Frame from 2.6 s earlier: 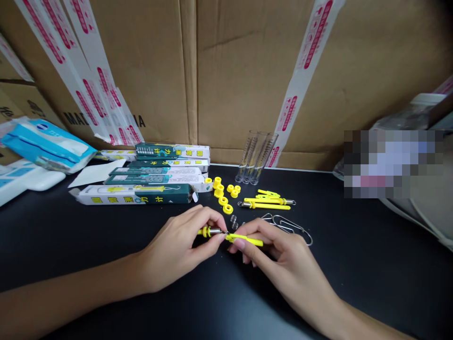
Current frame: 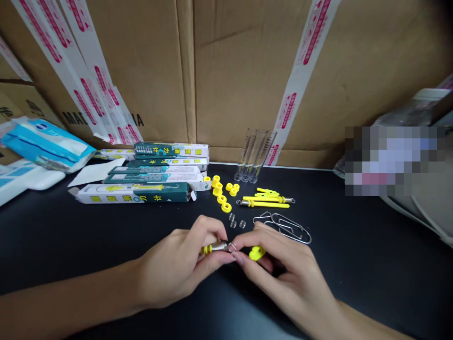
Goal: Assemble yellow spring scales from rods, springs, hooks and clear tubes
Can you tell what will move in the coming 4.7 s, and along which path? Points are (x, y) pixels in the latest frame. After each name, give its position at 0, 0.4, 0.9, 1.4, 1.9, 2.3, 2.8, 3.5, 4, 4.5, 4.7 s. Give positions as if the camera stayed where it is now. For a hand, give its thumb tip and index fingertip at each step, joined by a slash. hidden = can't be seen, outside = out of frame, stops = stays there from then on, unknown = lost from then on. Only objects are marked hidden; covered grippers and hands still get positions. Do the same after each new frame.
yellow rod with spring and hook: (210, 248) (216, 248) (231, 244) (230, 248) (213, 259) (213, 258) (227, 247) (225, 241) (228, 254) (229, 251) (229, 249)
yellow plastic hanger handle: (257, 252) (260, 242) (260, 238) (254, 245) (253, 241) (253, 242) (257, 232) (253, 241) (247, 245) (246, 242) (248, 241)
left hand: (229, 250)/(225, 242) (227, 248)/(232, 243) (229, 248)/(233, 251) (227, 247)/(212, 269) (228, 256)/(211, 274) (223, 251)/(221, 276) (222, 248)/(210, 266) (218, 242)/(210, 263) (217, 254)/(223, 273) (218, 253)/(216, 270) (219, 251)/(212, 269)
right hand: (234, 254)/(229, 256) (238, 240)/(234, 252) (241, 236)/(240, 253) (235, 246)/(230, 261) (235, 246)/(237, 263) (234, 244)/(236, 265) (246, 232)/(235, 241) (236, 246)/(228, 243) (233, 244)/(234, 266) (231, 240)/(239, 264) (231, 239)/(237, 263)

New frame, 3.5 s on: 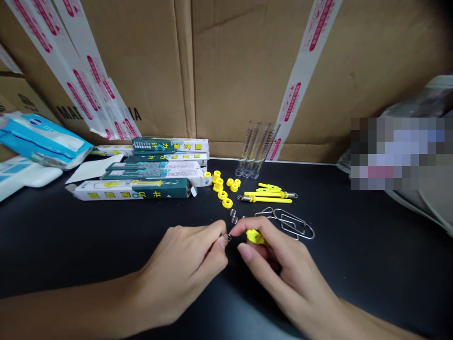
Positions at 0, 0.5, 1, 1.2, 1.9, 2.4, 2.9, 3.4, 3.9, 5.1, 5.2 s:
yellow rod with spring and hook: (226, 237) (229, 250) (231, 248) (230, 246) (222, 231) (223, 234) (228, 224) (204, 250) (226, 267) (243, 252) (243, 252)
yellow plastic hanger handle: (256, 237) (248, 241) (248, 238) (250, 237) (239, 237) (239, 241) (244, 228) (254, 228) (249, 245) (258, 256) (259, 255)
left hand: (219, 238)/(211, 260) (218, 251)/(224, 270) (219, 249)/(217, 266) (220, 247)/(213, 266) (217, 233)/(205, 255) (219, 235)/(213, 257) (229, 224)/(229, 250) (222, 211)/(229, 236) (227, 214)/(233, 223) (226, 220)/(242, 234) (227, 220)/(242, 233)
right hand: (238, 243)/(230, 240) (234, 241)/(236, 263) (232, 236)/(241, 261) (232, 235)/(239, 259) (241, 243)/(234, 247) (236, 247)/(239, 259) (240, 233)/(234, 232) (246, 228)/(233, 227) (221, 245)/(226, 253) (242, 263)/(238, 270) (242, 262)/(240, 269)

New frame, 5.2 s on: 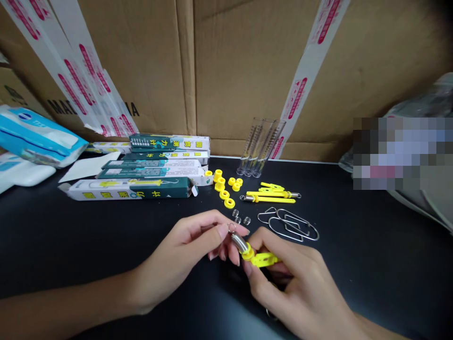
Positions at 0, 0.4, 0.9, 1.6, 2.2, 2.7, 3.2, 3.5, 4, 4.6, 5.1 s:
yellow rod with spring and hook: (249, 256) (252, 259) (241, 259) (222, 302) (223, 307) (217, 331) (208, 324) (207, 322) (200, 316) (197, 318) (198, 313)
yellow plastic hanger handle: (265, 259) (265, 255) (258, 261) (260, 253) (259, 263) (260, 268) (261, 270) (259, 270) (255, 259) (243, 252) (240, 248)
left hand: (232, 222)/(248, 236) (242, 226)/(248, 239) (236, 228)/(243, 238) (238, 239)/(222, 253) (228, 253)/(220, 267) (227, 269)/(223, 300) (227, 260)/(221, 286) (226, 260)/(220, 288) (218, 254)/(220, 276) (217, 255)/(217, 277) (214, 252)/(218, 268)
right hand: (248, 266)/(246, 274) (242, 260)/(248, 268) (234, 271)/(241, 270) (245, 253)/(239, 265) (245, 261)/(238, 270) (244, 259)/(246, 286) (243, 260)/(244, 291) (241, 260)/(244, 286) (243, 255)/(237, 274) (253, 261)/(238, 269) (250, 253)/(235, 263)

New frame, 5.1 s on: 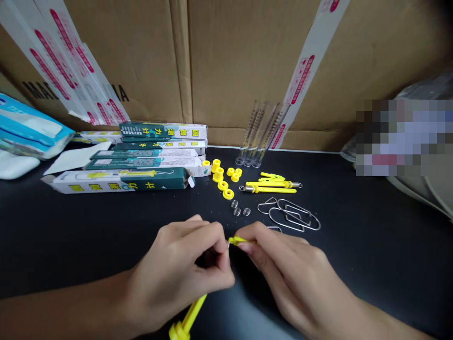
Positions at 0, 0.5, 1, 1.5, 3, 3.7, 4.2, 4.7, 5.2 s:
yellow rod with spring and hook: (195, 311) (201, 307) (207, 304) (211, 294) hidden (166, 323) (165, 323) (174, 309) (181, 299)
yellow plastic hanger handle: (240, 241) (238, 238) (238, 234) (256, 232) (253, 247) (238, 241) (237, 243) (239, 239) (237, 244)
left hand: (212, 246)/(217, 262) (217, 250)/(216, 261) (221, 245)/(234, 254) (222, 241)/(220, 242) unknown
right hand: (251, 245)/(234, 256) (251, 245)/(235, 256) (246, 240)/(231, 250) (254, 236)/(247, 249) (246, 250)/(236, 262) (255, 244)/(238, 258) (256, 241)/(234, 254) (257, 239)/(237, 253) (259, 246)/(229, 246)

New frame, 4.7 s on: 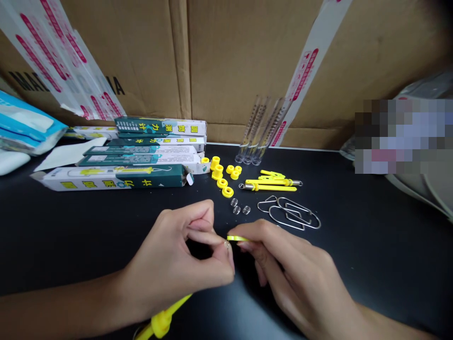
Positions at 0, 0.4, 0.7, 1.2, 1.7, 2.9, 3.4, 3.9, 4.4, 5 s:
yellow rod with spring and hook: (171, 313) (178, 302) (177, 301) (172, 290) (173, 282) (183, 283) (190, 258) (215, 230) (205, 235) (204, 235)
yellow plastic hanger handle: (239, 239) (237, 244) (236, 242) (237, 242) (237, 237) (257, 226) (256, 224) (259, 220) (255, 226) (255, 228)
right hand: (257, 239)/(237, 253) (260, 245)/(228, 246) (253, 243)/(229, 250) (253, 239)/(229, 249) (255, 237)/(232, 243) (253, 232)/(240, 234) (248, 229)/(233, 232) (251, 221)/(238, 226) (247, 228)/(238, 234) (246, 231)/(235, 231)

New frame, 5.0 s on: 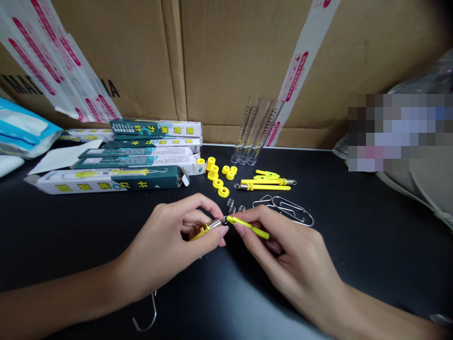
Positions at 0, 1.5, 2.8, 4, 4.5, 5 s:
yellow rod with spring and hook: (199, 235) (195, 245) hidden (225, 245) (224, 249) (226, 250)
yellow plastic hanger handle: (248, 227) (231, 223) (235, 227) (248, 237) (249, 237) (234, 235)
left hand: (231, 228)/(221, 226) (223, 231)/(223, 221) (234, 226)/(238, 263) (225, 225)/(210, 282) (222, 221)/(204, 275) (218, 231)/(210, 279)
right hand: (240, 230)/(229, 230) (229, 225)/(234, 251) (239, 226)/(235, 249) (239, 236)/(234, 251) (240, 236)/(234, 249) (235, 230)/(239, 253)

